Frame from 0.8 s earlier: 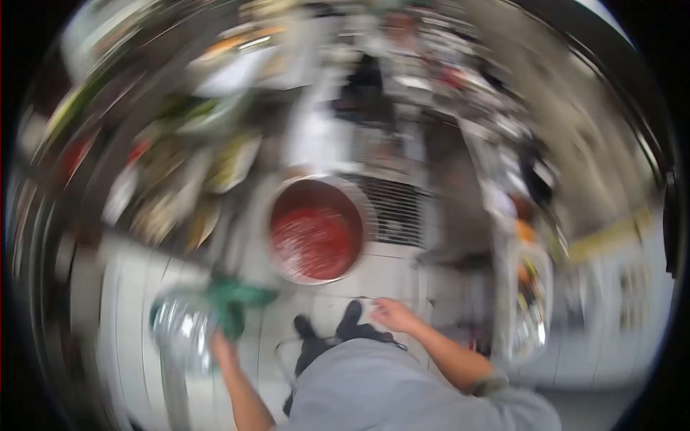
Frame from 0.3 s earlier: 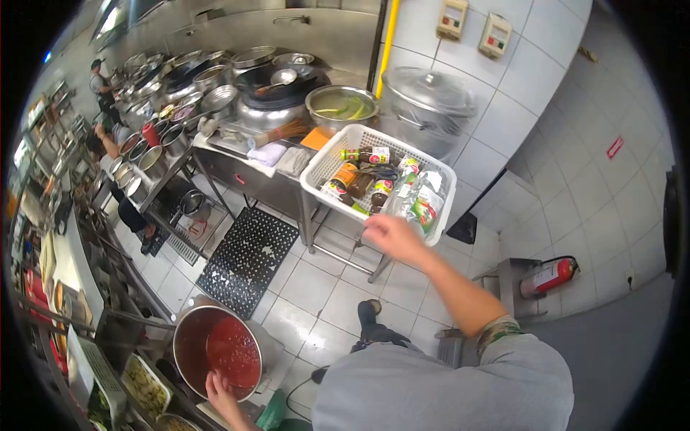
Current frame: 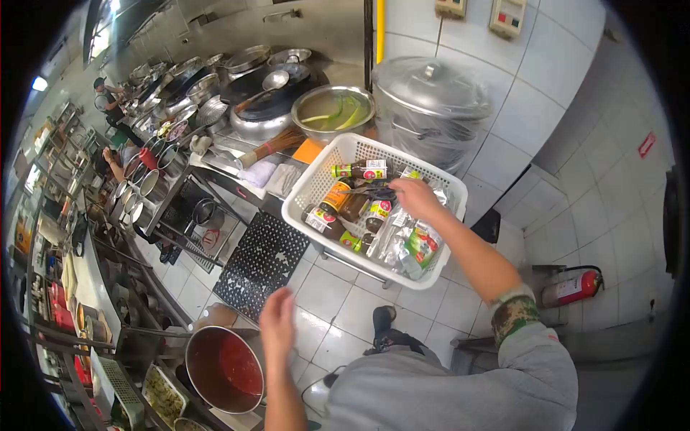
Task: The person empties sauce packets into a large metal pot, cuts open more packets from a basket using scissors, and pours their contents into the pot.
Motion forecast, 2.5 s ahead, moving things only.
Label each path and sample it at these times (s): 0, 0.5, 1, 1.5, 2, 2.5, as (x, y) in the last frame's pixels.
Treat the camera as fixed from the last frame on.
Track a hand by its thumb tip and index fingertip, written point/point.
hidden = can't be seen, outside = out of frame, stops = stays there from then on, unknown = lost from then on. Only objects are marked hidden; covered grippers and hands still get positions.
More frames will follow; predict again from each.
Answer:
black-handled scissors: (377, 192) (368, 180) (472, 172) (433, 176) (393, 181) (385, 169)
silver and green sauce packet: (409, 242) (409, 242) (419, 232) (379, 184) (366, 206) (353, 206)
left hand: (289, 299)/(287, 291) (426, 234)/(415, 212) (444, 202)/(424, 198) (364, 152)/(367, 150) (361, 208)/(355, 178) (349, 191)/(329, 190)
right hand: (401, 192)/(394, 187) (388, 186)/(386, 184) (463, 190)/(460, 184) (407, 194)/(404, 182) (374, 184)/(362, 187) (374, 180)/(374, 171)

